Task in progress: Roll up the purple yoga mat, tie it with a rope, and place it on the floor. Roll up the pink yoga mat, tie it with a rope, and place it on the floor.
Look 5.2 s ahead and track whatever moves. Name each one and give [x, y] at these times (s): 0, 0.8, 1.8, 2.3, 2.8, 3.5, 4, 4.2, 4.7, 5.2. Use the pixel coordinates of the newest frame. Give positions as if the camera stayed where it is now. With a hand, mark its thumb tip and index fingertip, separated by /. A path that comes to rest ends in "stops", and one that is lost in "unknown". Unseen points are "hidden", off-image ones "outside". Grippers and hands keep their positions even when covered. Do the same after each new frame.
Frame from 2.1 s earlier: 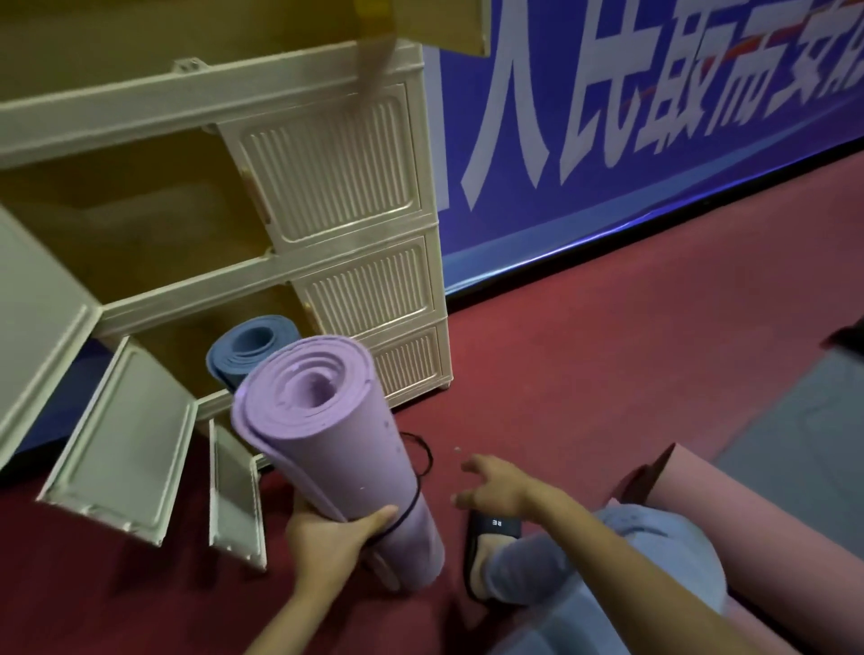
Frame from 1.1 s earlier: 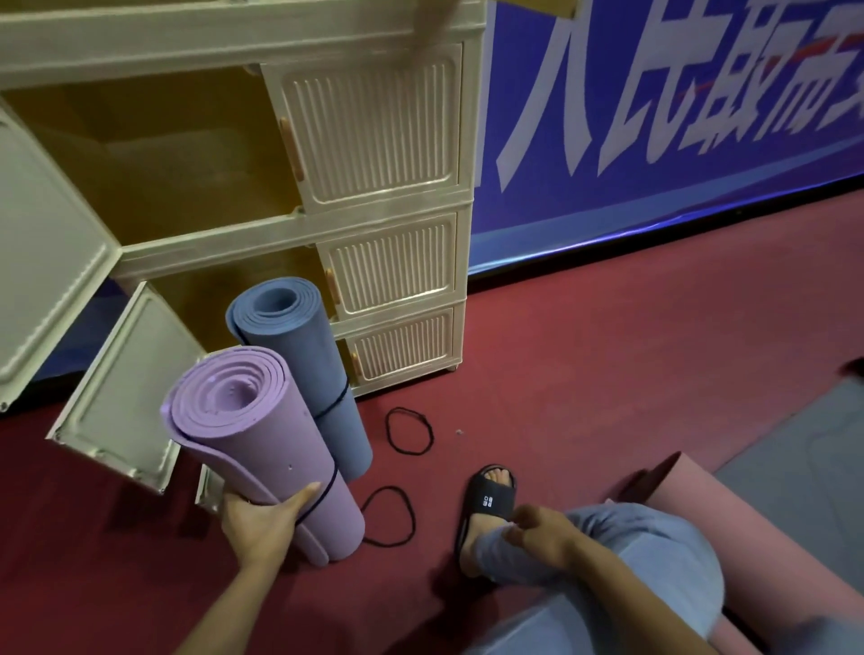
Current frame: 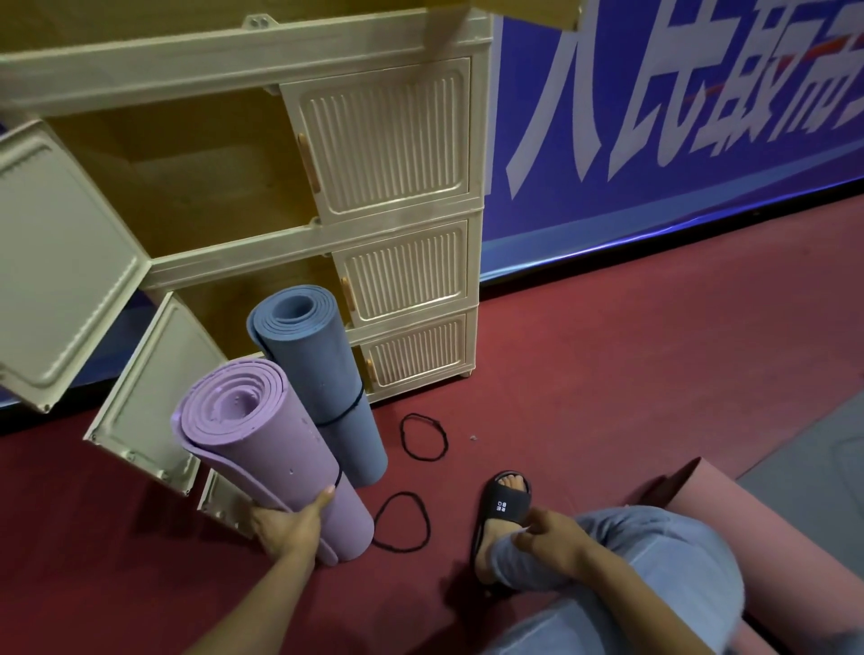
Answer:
pink yoga mat: [776, 560] [776, 560] [861, 628] [814, 641] outside outside outside outside outside outside
left hand: [339, 493]/[267, 516] [602, 438]/[576, 424] [746, 592]/[727, 563] [719, 649]/[708, 591] [861, 587]/[847, 559] outside outside/[733, 623] [799, 637]/[750, 605] outside/[732, 627] outside/[729, 622]
right hand: [516, 537]/[520, 525] [623, 457]/[618, 461] outside [863, 618]/[859, 638] outside outside outside outside outside outside

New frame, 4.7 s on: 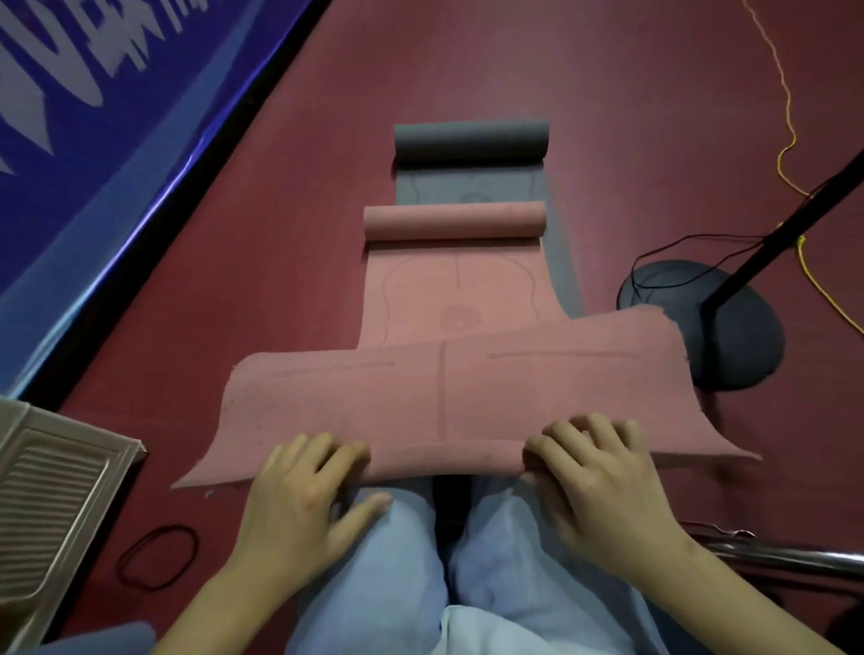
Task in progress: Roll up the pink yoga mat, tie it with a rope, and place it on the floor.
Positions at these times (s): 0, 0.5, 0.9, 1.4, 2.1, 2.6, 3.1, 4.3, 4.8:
pink yoga mat: [452, 365] [446, 362] [449, 358] [450, 353] [455, 345] [455, 341] [456, 345] [449, 320] [452, 316]
left hand: [385, 493]/[354, 472] [384, 477]/[351, 470] [372, 437]/[366, 457] [387, 427]/[361, 442] [391, 442]/[366, 432] [370, 404]/[360, 428] [383, 394]/[371, 399] [390, 366]/[369, 377] [392, 360]/[377, 360]
right hand: [536, 471]/[546, 460] [528, 465]/[524, 455] [526, 426]/[521, 426] [527, 421]/[527, 427] [543, 440]/[537, 420] [532, 399]/[542, 416] [508, 418]/[533, 412] [498, 370]/[511, 372] [487, 350]/[505, 355]

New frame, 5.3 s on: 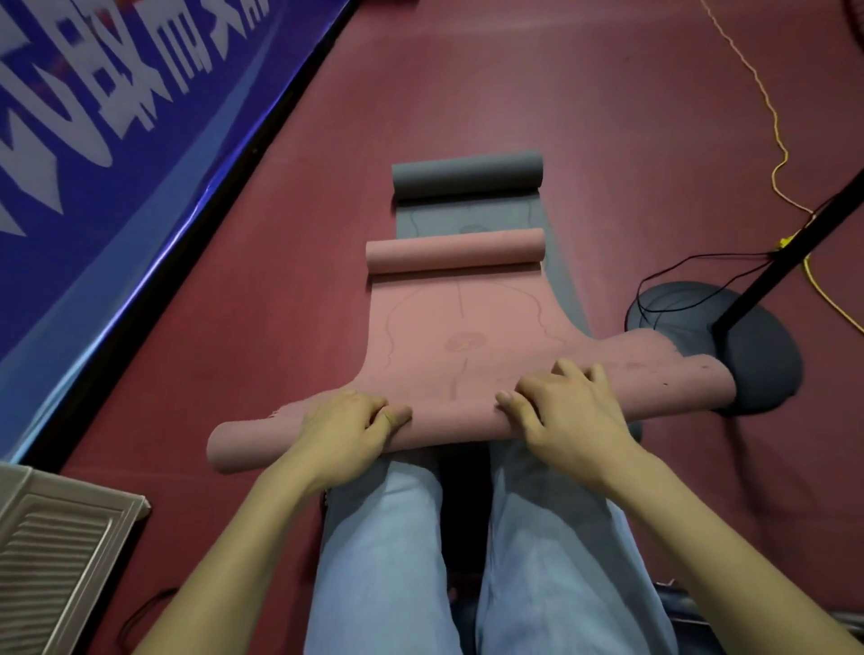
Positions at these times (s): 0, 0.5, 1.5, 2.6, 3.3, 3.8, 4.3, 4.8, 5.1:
pink yoga mat: [464, 367] [459, 389] [459, 388] [463, 397] [459, 403] [461, 389] [460, 380] [464, 401] [468, 416]
left hand: [405, 403]/[368, 436] [418, 459]/[393, 453] [439, 486]/[406, 455] [430, 453]/[392, 481] [431, 454]/[407, 456] [450, 473]/[399, 458] [444, 425]/[407, 427] [443, 471]/[401, 473] [455, 509]/[407, 492]
right hand: [507, 390]/[533, 416] [517, 444]/[534, 452] [501, 441]/[526, 433] [516, 445]/[542, 469] [496, 497]/[519, 471] [493, 444]/[517, 445] [477, 444]/[509, 423] [483, 487]/[521, 462] [491, 526]/[515, 480]

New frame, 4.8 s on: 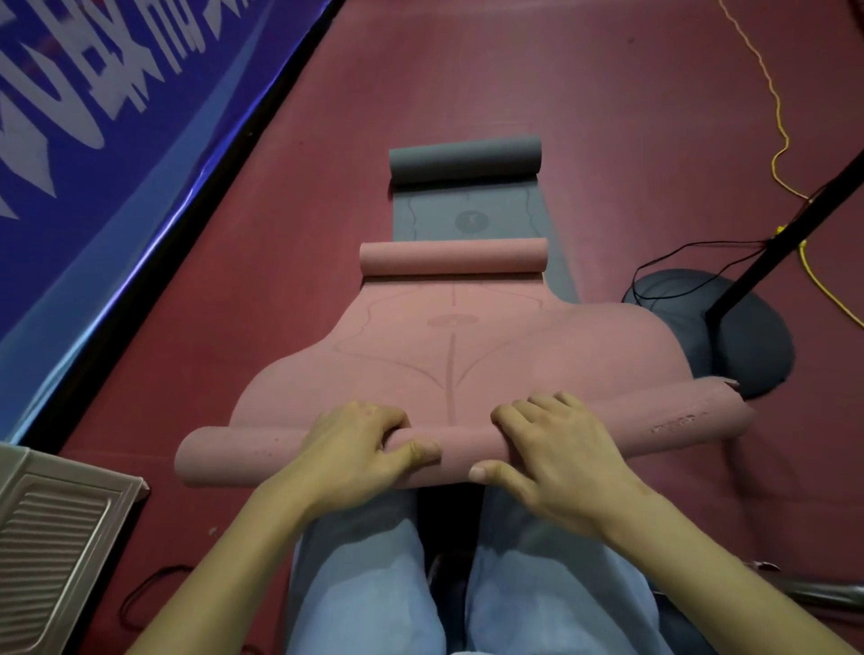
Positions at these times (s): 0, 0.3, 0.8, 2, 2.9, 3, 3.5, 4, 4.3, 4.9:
pink yoga mat: [454, 381] [457, 395] [449, 389] [445, 365] [455, 397] [452, 413] [449, 406] [446, 392] [444, 382] [448, 375]
left hand: [431, 447]/[392, 450] [443, 484]/[398, 468] [429, 439]/[405, 446] [423, 417]/[393, 389] [386, 471]/[402, 446] [373, 544]/[398, 493] [380, 518]/[397, 457] [395, 467]/[403, 428] [372, 483]/[391, 432] [372, 462]/[390, 415]
right hand: [470, 463]/[509, 440] [477, 500]/[502, 457] [473, 458]/[493, 448] [500, 415]/[475, 374] [531, 508]/[497, 451] [536, 525]/[498, 479] [489, 472]/[470, 428] [493, 471]/[478, 423] [469, 450]/[457, 400] [471, 434]/[459, 388]

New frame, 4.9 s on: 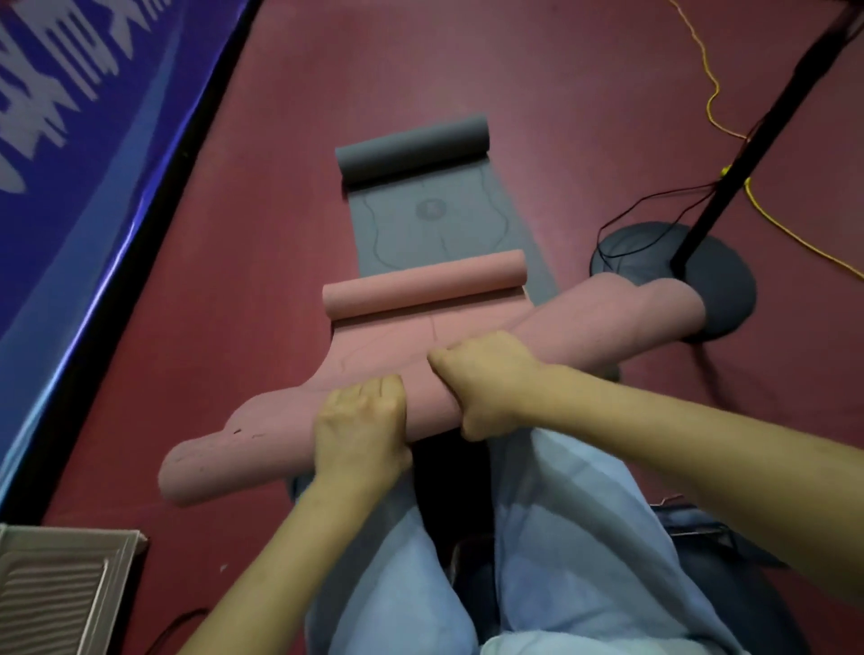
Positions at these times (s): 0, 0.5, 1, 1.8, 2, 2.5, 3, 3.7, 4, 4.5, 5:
pink yoga mat: [435, 365] [429, 356] [429, 344] [460, 438] [457, 432] [451, 419] [442, 407] [440, 391] [436, 379] [437, 372] [433, 359]
left hand: [373, 467]/[383, 416] [402, 459]/[386, 397] [393, 404]/[384, 369] [420, 561]/[416, 510] [429, 542]/[413, 481] [433, 524]/[414, 462] [403, 497]/[405, 452] [419, 468]/[403, 407] [399, 443]/[395, 403] [410, 469]/[395, 407] [400, 427]/[389, 369]
right hand: [468, 419]/[449, 375] [479, 413]/[452, 371] [505, 382]/[478, 335] [554, 522]/[524, 468] [535, 500]/[501, 449] [521, 490]/[504, 439] [510, 484]/[488, 425] [495, 436]/[470, 396] [494, 440]/[458, 378] [495, 421]/[461, 370] [486, 397]/[465, 353]

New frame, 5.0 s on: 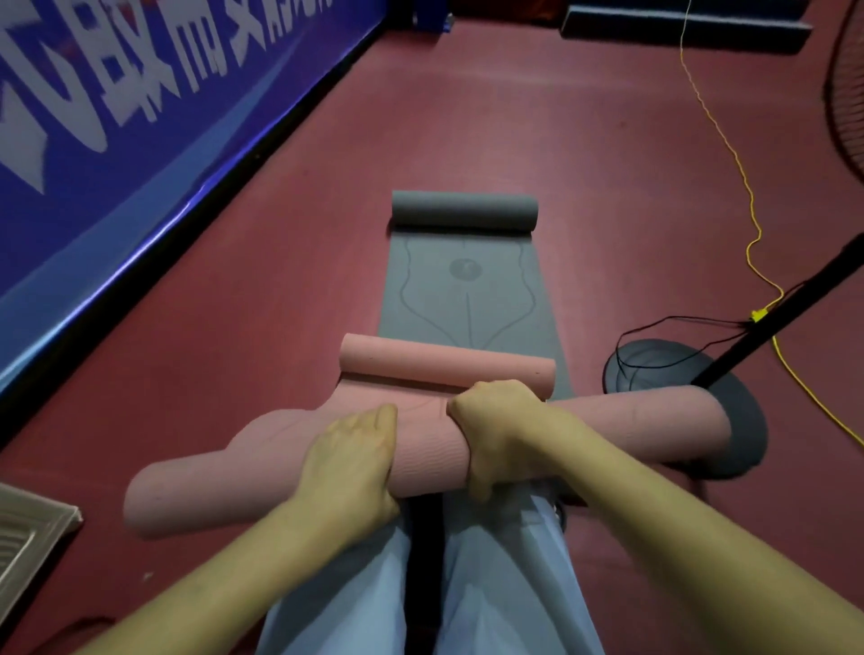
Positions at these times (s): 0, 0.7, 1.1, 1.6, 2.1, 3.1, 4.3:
pink yoga mat: [435, 432] [438, 417] [439, 415] [437, 451] [429, 463] [431, 440] [431, 409]
left hand: [381, 494]/[388, 429] [386, 464]/[387, 413] [384, 470]/[386, 410] [362, 514]/[373, 470] [364, 542]/[373, 472] [384, 495]/[381, 428] [379, 470]/[375, 398]
right hand: [478, 491]/[468, 436] [473, 464]/[464, 407] [464, 460]/[454, 398] [480, 534]/[474, 471] [470, 541]/[469, 468] [460, 497]/[450, 422] [464, 448]/[452, 391]

